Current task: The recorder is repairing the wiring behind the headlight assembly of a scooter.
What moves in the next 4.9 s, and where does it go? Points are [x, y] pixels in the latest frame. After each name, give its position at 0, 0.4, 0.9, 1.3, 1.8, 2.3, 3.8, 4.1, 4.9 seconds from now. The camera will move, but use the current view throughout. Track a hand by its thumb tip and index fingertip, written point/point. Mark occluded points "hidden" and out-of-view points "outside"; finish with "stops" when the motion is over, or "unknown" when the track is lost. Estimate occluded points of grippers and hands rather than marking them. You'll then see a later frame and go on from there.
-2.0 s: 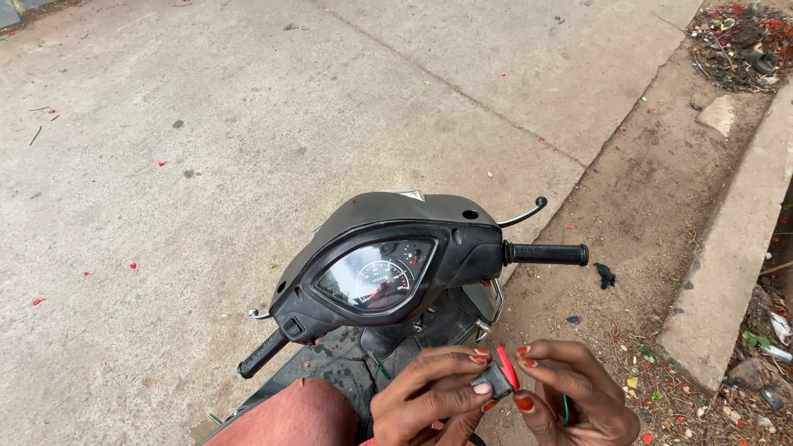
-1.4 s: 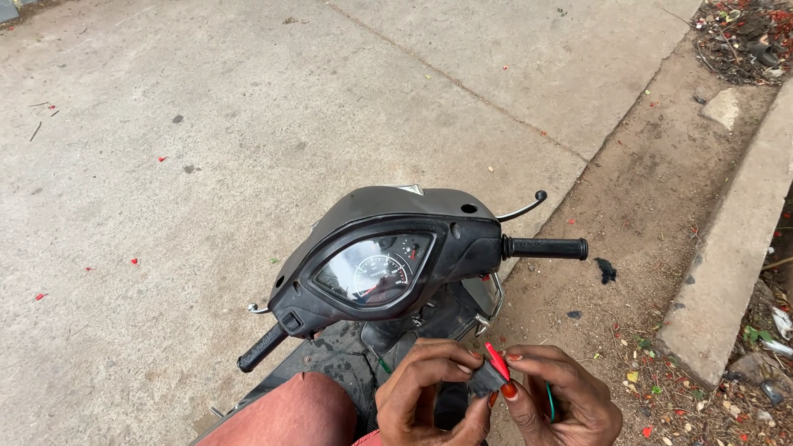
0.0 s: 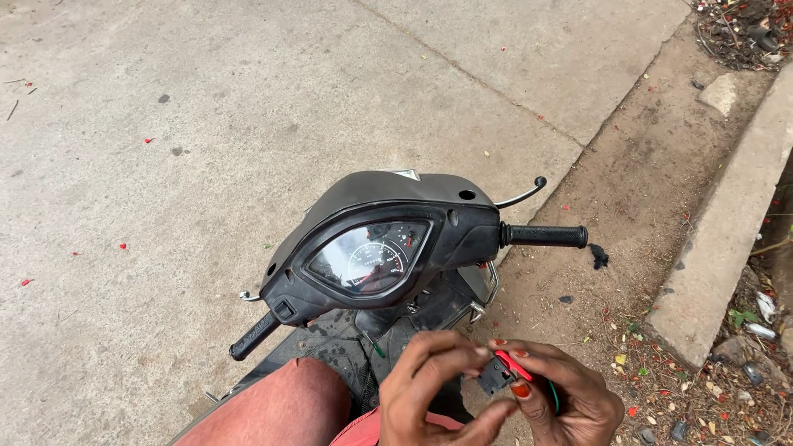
red and black switch: [501, 370] [497, 372] [491, 379] [492, 386] [492, 382] [503, 373] [492, 365] [487, 357] [482, 367]
short green wire: [554, 396] [551, 402] [546, 407] [553, 424] [549, 418] hidden [542, 387] stops
left hand: [499, 391]/[482, 365] [506, 406]/[480, 356] [499, 422]/[470, 364] [482, 411]/[468, 382] [486, 403]/[472, 379] [514, 417]/[483, 381] [505, 397]/[480, 358] [492, 387]/[472, 347] [506, 406]/[469, 363]
right hand: [518, 382]/[518, 355] [519, 374]/[534, 368] [502, 402]/[510, 377] [497, 415]/[509, 387] [494, 404]/[506, 379] [516, 393]/[514, 371] [514, 390]/[506, 363] [507, 382]/[502, 356] [513, 382]/[491, 359]

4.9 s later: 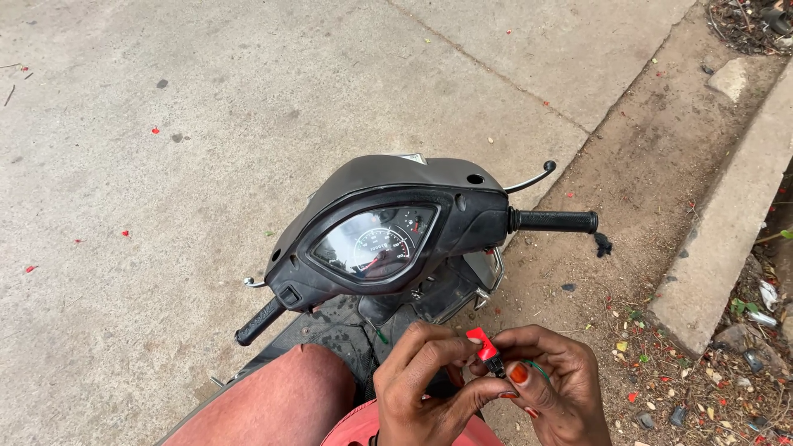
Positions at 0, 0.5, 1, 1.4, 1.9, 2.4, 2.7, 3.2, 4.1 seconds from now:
red and black switch: [487, 352] [494, 372] [492, 377] [493, 378] [499, 374] [505, 375] [502, 376] [499, 364] [484, 350]
short green wire: [543, 369] [555, 392] [556, 410] [555, 409] [556, 406] [569, 404] [568, 407] [567, 399] [547, 401]
left hand: [512, 390]/[474, 347] [499, 388]/[490, 348] [498, 387]/[491, 356] [498, 387]/[491, 358] [497, 383]/[489, 353] [502, 400]/[493, 349] [498, 396]/[495, 355] [489, 381]/[490, 335] [474, 372]/[488, 325]
right hand: [518, 367]/[495, 344] [514, 378]/[511, 354] [506, 392]/[512, 370] [509, 388]/[511, 371] [511, 387]/[513, 357] [524, 387]/[525, 352] [524, 388]/[525, 357] [509, 380]/[520, 346] [498, 375]/[508, 345]

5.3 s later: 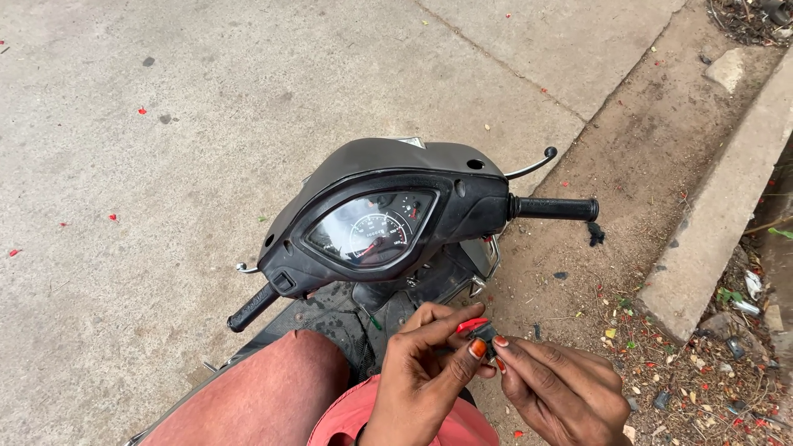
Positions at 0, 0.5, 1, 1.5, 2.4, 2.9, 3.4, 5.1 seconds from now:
red and black switch: [480, 334] [467, 334] [471, 339] [470, 342] [467, 353] [464, 350] [468, 353] hidden
left hand: [482, 348]/[484, 312] [467, 362]/[479, 317] [469, 366]/[482, 319] [459, 345]/[483, 322] [472, 371]/[475, 320] [470, 370]/[479, 323] [474, 376]/[482, 323] unknown
right hand: [505, 356]/[504, 333] [490, 368]/[490, 347] [486, 370]/[490, 352] [504, 358]/[505, 334] [493, 376]/[499, 351] [485, 375]/[489, 350] [485, 381]/[486, 355] [389, 356]/[386, 352]

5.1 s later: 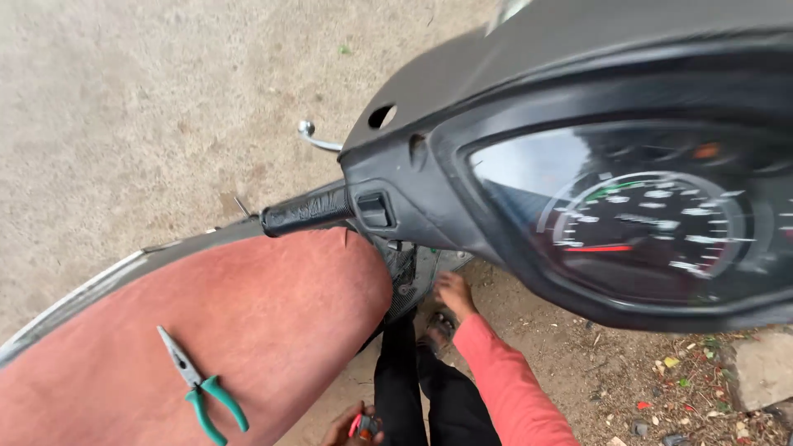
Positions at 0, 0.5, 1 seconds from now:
green-handled screwdriver: hidden [426, 230] [440, 257]
right hand: [436, 285]/[434, 279] [412, 253]/[419, 233] [439, 270]/[445, 265]

